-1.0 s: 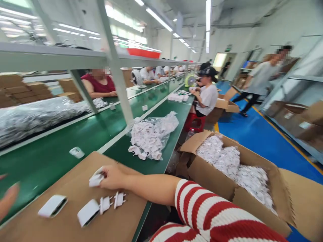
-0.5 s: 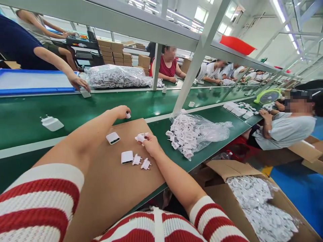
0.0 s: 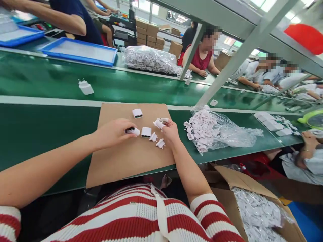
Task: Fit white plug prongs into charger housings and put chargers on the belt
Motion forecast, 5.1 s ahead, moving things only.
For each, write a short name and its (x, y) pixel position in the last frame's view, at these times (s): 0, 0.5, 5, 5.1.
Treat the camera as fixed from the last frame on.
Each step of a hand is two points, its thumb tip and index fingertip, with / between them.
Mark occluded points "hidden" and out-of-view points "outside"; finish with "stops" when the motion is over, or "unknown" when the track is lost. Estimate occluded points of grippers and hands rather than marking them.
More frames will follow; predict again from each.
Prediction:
white charger housing: (133, 131) (126, 139) hidden hidden
white plug prong piece: (159, 124) (137, 133) hidden hidden
left hand: (137, 134)/(137, 130) (136, 143)/(133, 141) unknown
right hand: (156, 124)/(157, 119) (133, 136)/(130, 132) (174, 125)/(175, 121) (172, 122)/(173, 118)

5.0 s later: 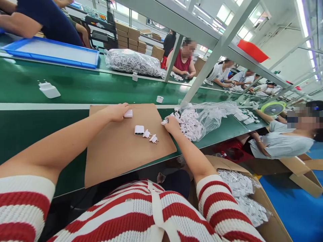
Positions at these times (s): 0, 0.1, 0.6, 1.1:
white charger housing: hidden (129, 114) (121, 126) (122, 131)
white plug prong piece: (165, 122) (165, 120) (143, 119) (131, 125)
right hand: (164, 123)/(165, 119) (163, 120)/(163, 116) (141, 121)/(141, 114) (127, 126)/(129, 124)

